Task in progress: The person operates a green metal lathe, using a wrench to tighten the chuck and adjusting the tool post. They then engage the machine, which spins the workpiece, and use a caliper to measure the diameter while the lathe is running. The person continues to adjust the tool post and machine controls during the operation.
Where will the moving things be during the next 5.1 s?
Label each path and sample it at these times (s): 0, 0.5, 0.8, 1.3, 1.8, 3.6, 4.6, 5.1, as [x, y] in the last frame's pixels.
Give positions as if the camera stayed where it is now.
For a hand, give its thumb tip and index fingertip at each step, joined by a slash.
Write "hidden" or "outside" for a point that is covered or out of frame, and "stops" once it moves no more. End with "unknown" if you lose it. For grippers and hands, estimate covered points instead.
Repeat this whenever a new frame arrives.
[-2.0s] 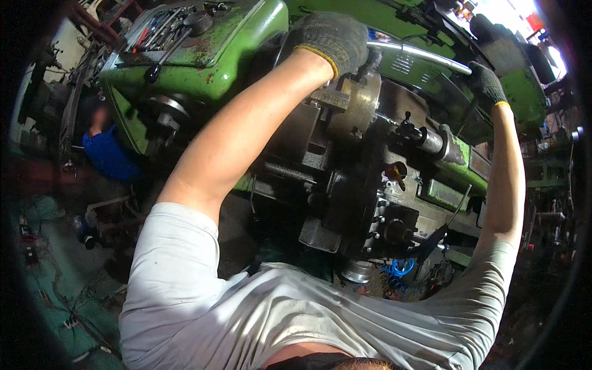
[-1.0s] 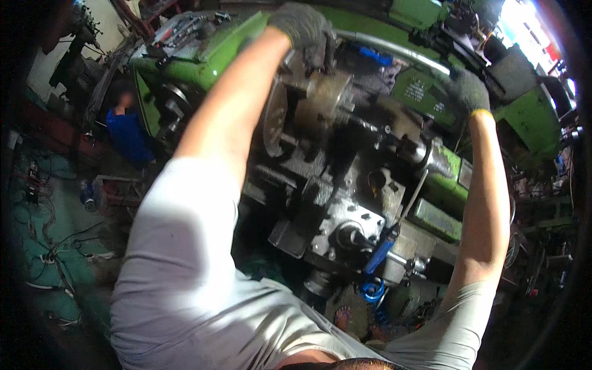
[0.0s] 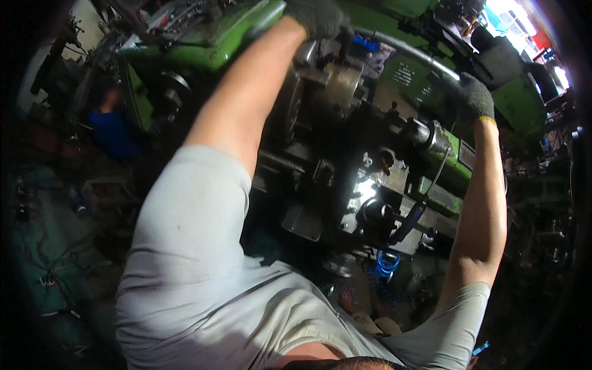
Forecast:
round lathe chuck: [316, 94] [316, 94] [316, 94] [316, 94] [316, 94] [316, 94] [310, 78] [295, 76]
left hand: [337, 28]/[334, 24] [337, 25]/[334, 19] [336, 28]/[333, 19] [338, 19]/[330, 16] [369, 40]/[363, 26] [213, 166]/[212, 167] [323, 36]/[305, 10] [314, 22]/[307, 26]
right hand: [443, 76]/[458, 84] [450, 74]/[458, 77] [443, 69]/[456, 75] [442, 73]/[453, 74] [492, 169]/[497, 158] [330, 312]/[335, 308] [500, 189]/[506, 199] unknown

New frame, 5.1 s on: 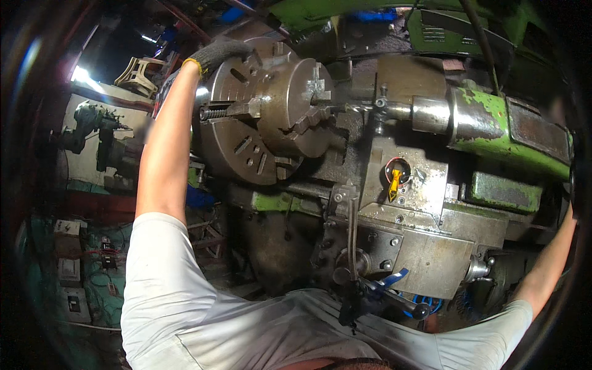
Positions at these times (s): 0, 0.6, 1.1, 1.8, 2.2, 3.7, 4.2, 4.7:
round lathe chuck: [264, 111] [258, 113] [252, 109] [229, 117] [246, 111] [243, 117] stops
green tailstock with handwheel: [518, 134] [525, 135] [529, 138] stops
spindle lever with black knob: [283, 235] [283, 235] [283, 235] [283, 235] hidden hidden [288, 227] [276, 216]
left hand: [246, 49]/[248, 55] [242, 70]/[221, 58] [260, 163]/[221, 148] [231, 111]/[188, 93] [260, 161]/[212, 135] [207, 143]/[206, 141] [296, 217]/[302, 220] [277, 200]/[284, 202]

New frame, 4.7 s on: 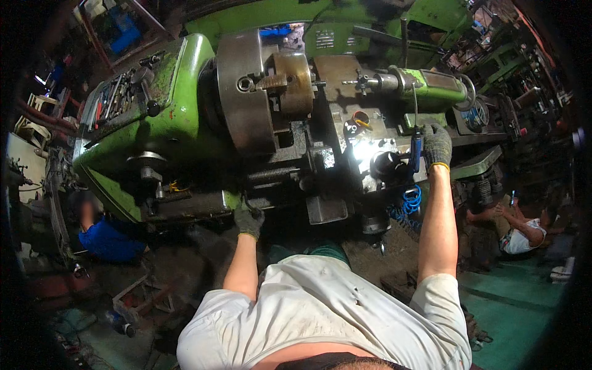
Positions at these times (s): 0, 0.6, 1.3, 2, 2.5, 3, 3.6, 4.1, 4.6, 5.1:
spindle lever with black knob: [250, 213] [243, 208] hidden hidden [263, 216] stops
left hand: [242, 199]/[249, 199] [248, 191]/[245, 193] [203, 117]/[201, 111] [184, 91]/[184, 81] [183, 89]/[180, 81] [180, 93]/[178, 85] [183, 90]/[181, 84] [180, 92]/[177, 85] [182, 89]/[178, 82] [184, 89]/[180, 83]
right hand: [427, 124]/[429, 125] [425, 123]/[428, 125] [422, 119]/[423, 120] [425, 130]/[421, 130] [351, 81]/[347, 71] [343, 90]/[341, 83] [345, 88]/[339, 85] [353, 86]/[349, 70] [373, 124]/[372, 112] [377, 121]/[371, 112]

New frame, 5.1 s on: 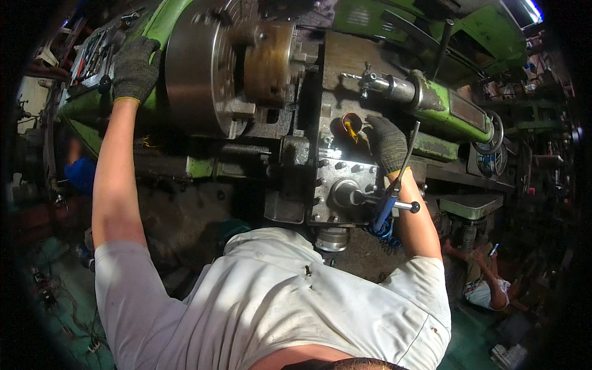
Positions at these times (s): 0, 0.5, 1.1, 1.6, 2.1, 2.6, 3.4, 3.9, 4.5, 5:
small red oil can: [352, 123] [362, 126] [365, 125] [347, 124] [347, 124] [347, 124] [347, 124] [347, 124] hidden hidden
yellow-handled brush: [352, 131] [356, 130] [369, 135] [356, 133] [358, 132] [359, 132] [359, 132] [359, 132] hidden hidden
right hand: [372, 131]/[370, 119] [380, 138]/[377, 127] [384, 138]/[383, 124] [370, 140]/[369, 127] [379, 128]/[381, 121] [382, 128]/[378, 113] [384, 130]/[379, 116] [384, 124]/[387, 113] [368, 86]/[373, 70] [354, 75]/[358, 62]

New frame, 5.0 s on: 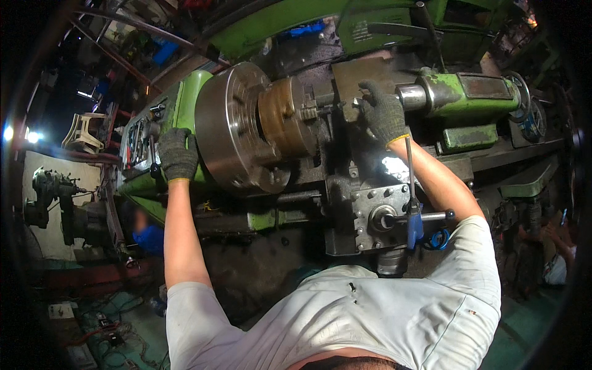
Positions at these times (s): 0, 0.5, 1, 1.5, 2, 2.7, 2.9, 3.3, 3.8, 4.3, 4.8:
right hand: [364, 101]/[363, 87] [361, 116]/[356, 107] [353, 117]/[348, 111] [342, 122]/[338, 112] [356, 118]/[355, 111] [350, 120]/[344, 113] [355, 122]/[352, 112] [356, 118]/[354, 109] [345, 122]/[336, 114] [357, 124]/[354, 111] [388, 118]/[382, 104]

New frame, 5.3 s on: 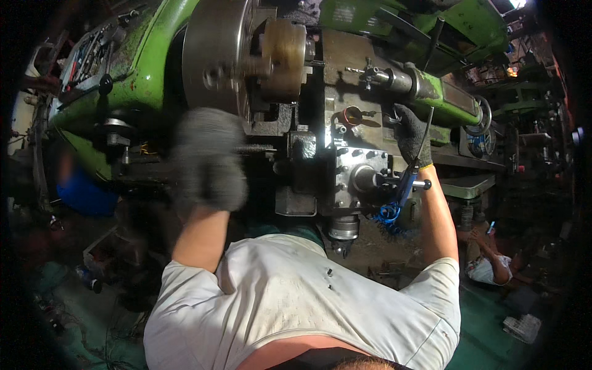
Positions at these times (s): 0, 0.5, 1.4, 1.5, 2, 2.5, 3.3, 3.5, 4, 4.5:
small red oil can: [352, 117] [352, 117] [348, 114] [348, 115] [346, 101] [343, 105] [346, 105] [347, 103] [344, 99] [341, 88]
yellow-handled brush: [366, 114] [365, 120] [363, 111] [360, 112] [366, 106] [363, 101] [371, 106] [374, 104] [357, 98] [353, 89]
left hand: [226, 133]/[231, 123] [310, 134]/[310, 119] [341, 127]/[343, 106] [341, 126]/[343, 107] [352, 115]/[345, 91] [340, 118]/[344, 96] [351, 120]/[344, 95] [354, 119]/[344, 95] [339, 111]/[341, 90] [347, 98]/[340, 83]
right hand: [398, 124]/[394, 106] [374, 122]/[370, 110] [366, 118]/[368, 107] [364, 119]/[365, 106] [380, 112]/[376, 106] [376, 115]/[375, 99] [386, 111]/[382, 105] [390, 110]/[386, 104] [367, 106]/[367, 92] [365, 99]/[363, 85]

